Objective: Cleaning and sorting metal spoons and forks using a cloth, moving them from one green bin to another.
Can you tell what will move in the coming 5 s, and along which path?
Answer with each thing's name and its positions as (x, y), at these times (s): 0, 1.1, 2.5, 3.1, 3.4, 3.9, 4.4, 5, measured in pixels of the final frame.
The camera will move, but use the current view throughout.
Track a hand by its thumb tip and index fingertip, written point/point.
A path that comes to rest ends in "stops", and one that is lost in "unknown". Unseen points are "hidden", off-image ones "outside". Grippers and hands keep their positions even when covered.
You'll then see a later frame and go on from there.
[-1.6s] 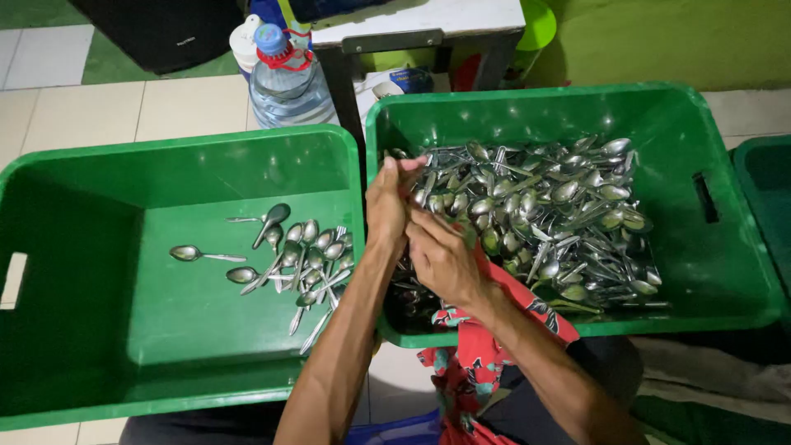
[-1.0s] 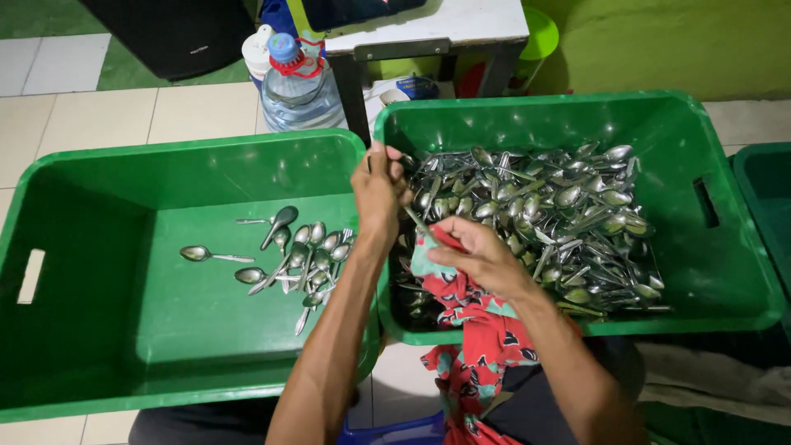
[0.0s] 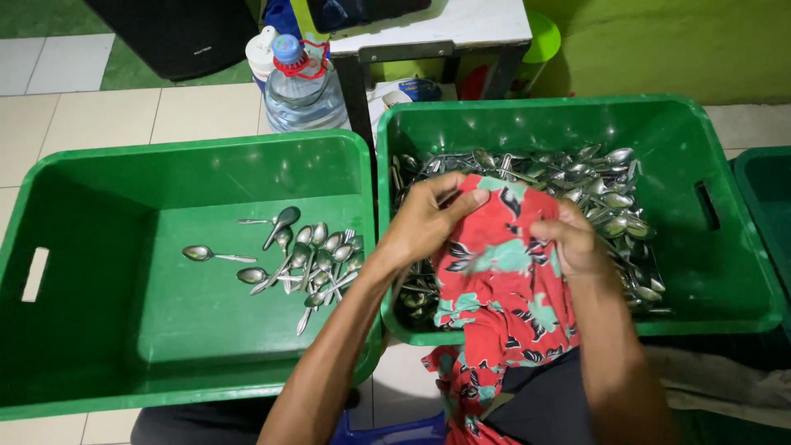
red floral cloth: (504, 284) (464, 305) (480, 319) (492, 305) (494, 302) (494, 299) (496, 297) (494, 306)
metal spoon: hidden (421, 194) (432, 234) (396, 222) (331, 240) (323, 304) stops
left hand: (489, 196)/(483, 202) (406, 148)/(427, 168) (425, 247)/(436, 248) (390, 243)/(402, 235) (329, 255)/(332, 248) (386, 229)/(389, 218) (430, 242)/(427, 239) (408, 206)/(407, 200)
right hand: (532, 233)/(519, 217) (440, 223)/(440, 218) (469, 199)/(467, 186) (521, 183)/(521, 175) (532, 182)/(532, 174) (540, 180)/(540, 172) (543, 182)/(543, 175) (516, 186)/(524, 178)

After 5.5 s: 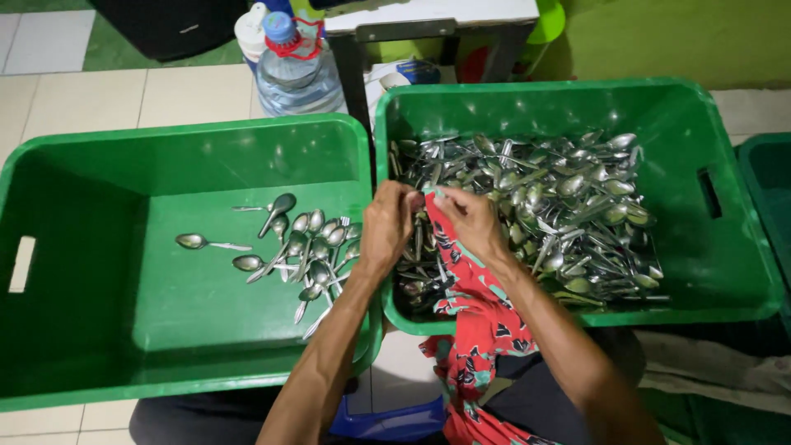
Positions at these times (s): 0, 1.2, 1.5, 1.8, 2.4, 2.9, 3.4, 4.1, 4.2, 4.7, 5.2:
red floral cloth: (476, 309) (491, 307) (485, 323) (484, 325) (484, 311) (481, 318) (486, 315) (481, 318) (479, 319) (478, 307) (479, 310)
metal spoon: (418, 198) (431, 208) (414, 205) (416, 208) (463, 154) (420, 183) (420, 190) (442, 214) (443, 218) (440, 204) (448, 222)
left hand: (415, 195)/(414, 198) (403, 189)/(400, 193) (401, 190)/(399, 195) (396, 191)/(397, 193) (438, 233)/(448, 232) (443, 196)/(462, 196) (418, 204)/(433, 213) (436, 224)/(449, 240) (437, 225)/(450, 239) (424, 225)/(445, 234) (436, 229)/(446, 236)
right hand: (432, 204)/(430, 193) (490, 204)/(491, 186) (425, 219)/(427, 200) (435, 228)/(438, 215) (443, 228)/(444, 215) (438, 225)/(436, 217) (479, 201)/(473, 186) (464, 199)/(461, 188) (453, 208)/(451, 202) (481, 190)/(475, 183) (469, 190)/(464, 183)

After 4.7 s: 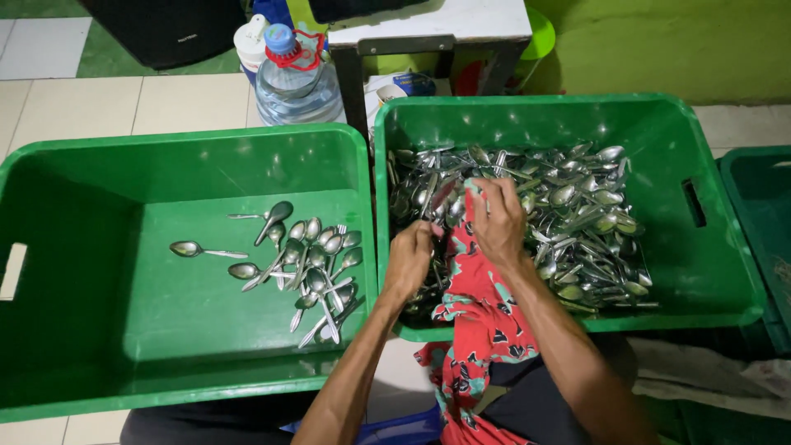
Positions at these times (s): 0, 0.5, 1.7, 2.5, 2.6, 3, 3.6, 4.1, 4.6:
red floral cloth: (477, 309) (478, 312) (476, 312) (477, 294) (474, 294) (476, 300) (478, 309) (479, 306) (483, 327)
metal spoon: (439, 208) (447, 225) (449, 224) (438, 207) (445, 198) (450, 189) (407, 198) (393, 226) (403, 204)
left hand: (424, 228)/(444, 237) (435, 232)/(445, 239) (440, 234)/(442, 238) (430, 225)/(441, 230) (440, 222)/(449, 227) (452, 228)/(451, 235) (387, 141)/(405, 144) (371, 145)/(400, 166) (375, 158)/(394, 171)
right hand: (478, 194)/(473, 187) (467, 193)/(461, 187) (477, 190)/(476, 184) (493, 187)/(482, 187) (475, 196)/(465, 197) (456, 199)/(466, 188) (425, 231)/(421, 219) (467, 193)/(467, 183) (422, 241)/(404, 215)

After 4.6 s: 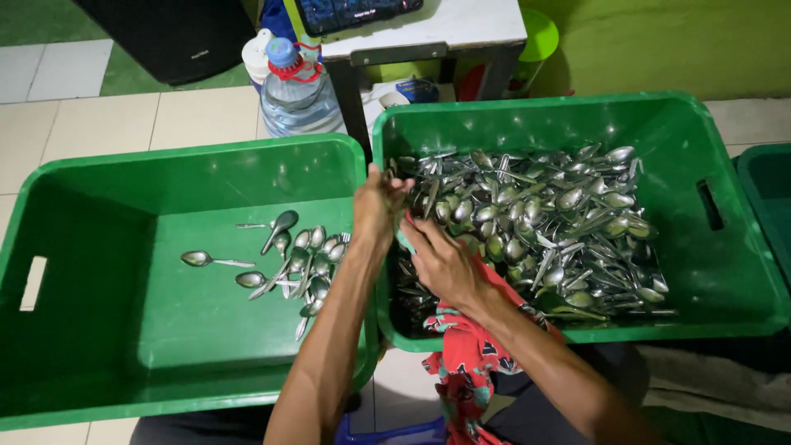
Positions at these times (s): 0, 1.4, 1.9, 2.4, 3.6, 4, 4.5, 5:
red floral cloth: (480, 336) (495, 296) (494, 293) (493, 292) (487, 300) (475, 322) stops
metal spoon: (400, 213) (300, 266) hidden hidden hidden hidden hidden hidden
metal spoon: hidden hidden hidden hidden (432, 201) (430, 225) stops
left hand: (373, 168)/(393, 180) (299, 279)/(298, 283) (420, 232)/(420, 231) (421, 232)/(425, 224) (414, 233)/(416, 231) (412, 238)/(421, 243) stops
right hand: (420, 249)/(400, 224) (552, 179)/(549, 166) (548, 182)/(542, 167) (545, 182)/(541, 168) (511, 186)/(519, 171) (448, 215)/(445, 205) (452, 209)/(453, 203) (450, 205)/(453, 197)

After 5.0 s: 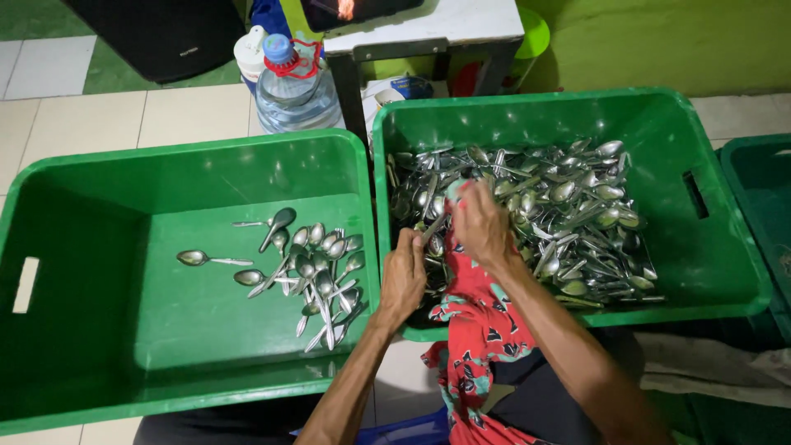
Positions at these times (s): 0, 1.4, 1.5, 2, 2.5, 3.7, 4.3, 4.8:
red floral cloth: (477, 315) (473, 318) (476, 317) (486, 302) (471, 297) (472, 300) (467, 312) (484, 289)
metal spoon: (435, 225) (446, 227) (447, 227) (461, 215) (436, 180) (447, 191) (410, 200) (428, 204)
left hand: (415, 241)/(424, 245) (432, 245)/(439, 257) (432, 246)/(436, 258) (437, 250)/(443, 257) (434, 225)/(444, 232) (414, 219)/(412, 169) (379, 180)/(380, 178) (399, 184)/(393, 186)
right hand: (452, 202)/(455, 194) (465, 200)/(456, 186) (469, 197)/(459, 185) (495, 185)/(490, 183) (486, 193)/(470, 185) (456, 199)/(453, 197) (442, 221)/(433, 229) (499, 199)/(497, 169)

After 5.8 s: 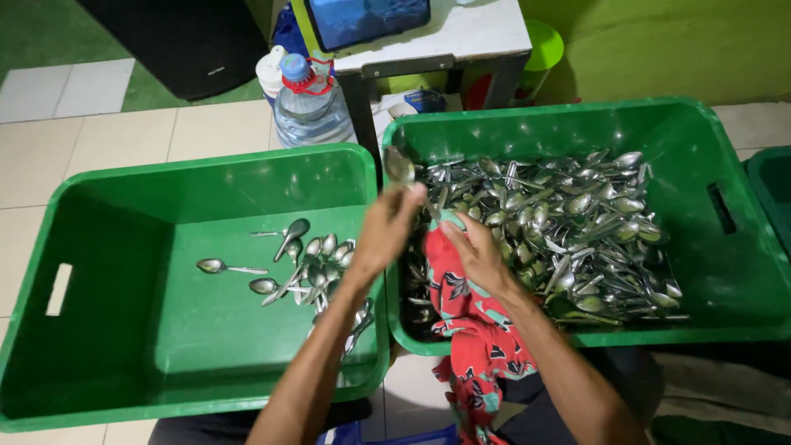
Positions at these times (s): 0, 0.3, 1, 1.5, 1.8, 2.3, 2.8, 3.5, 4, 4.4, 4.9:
red floral cloth: (472, 315) (473, 325) (479, 328) (477, 334) (477, 321) (477, 325) (474, 339) (475, 328) (473, 329) (470, 330) (474, 336)
metal spoon: (405, 179) (398, 171) (435, 225) (425, 240) (423, 233) (438, 241) (433, 242) (439, 203) (434, 213) (373, 235) (413, 224)
left hand: (425, 184)/(429, 201) (411, 181)/(440, 185) (422, 234)/(438, 251) (423, 251)/(430, 258) (415, 252)/(428, 250) (429, 263)/(437, 260) (426, 256)/(438, 252) (433, 240)/(423, 221) (438, 196)/(440, 182) (318, 157)/(354, 172) (386, 179)/(421, 184)
right hand: (446, 234)/(437, 240) (436, 227)/(425, 231) (444, 204)/(445, 195) (435, 223)/(430, 217) (473, 203)/(464, 191) (464, 209)/(464, 202) (430, 216)/(434, 209) (462, 204)/(447, 211) (415, 229)/(421, 228) (420, 241)/(418, 266) (422, 243)/(414, 235)

